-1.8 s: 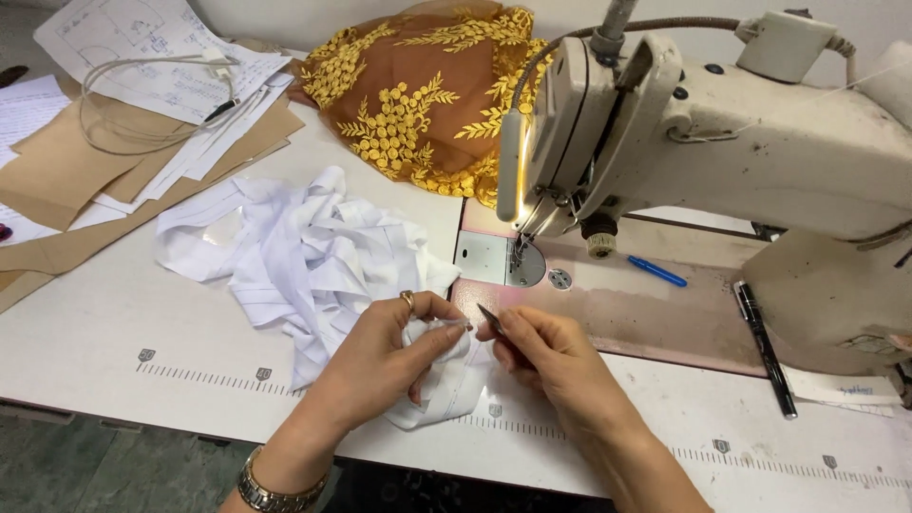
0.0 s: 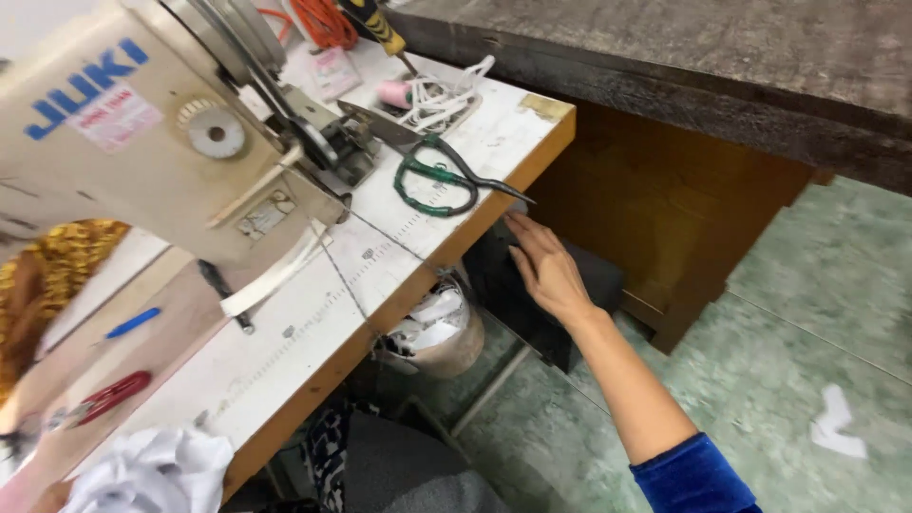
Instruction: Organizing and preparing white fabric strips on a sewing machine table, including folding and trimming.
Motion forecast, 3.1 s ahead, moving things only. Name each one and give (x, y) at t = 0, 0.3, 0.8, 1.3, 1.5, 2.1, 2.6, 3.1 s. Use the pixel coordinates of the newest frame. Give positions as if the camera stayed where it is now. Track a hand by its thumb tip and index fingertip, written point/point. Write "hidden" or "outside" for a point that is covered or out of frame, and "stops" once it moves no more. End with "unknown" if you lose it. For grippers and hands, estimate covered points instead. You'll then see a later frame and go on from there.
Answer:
bunch of white fabric strips: (147, 475) (132, 505) (135, 509) (128, 509) (122, 511) outside outside outside
left hand: (77, 487)/(78, 446) outside/(102, 489) outside/(92, 465) (117, 509)/(105, 465) (112, 510)/(93, 469) outside/(93, 506) outside outside
right hand: (514, 247)/(506, 222) (496, 243)/(493, 212) (506, 243)/(497, 205) (501, 239)/(495, 202) (503, 237)/(489, 203) (482, 350)/(448, 353) (142, 378)/(203, 405) (154, 380)/(206, 404)

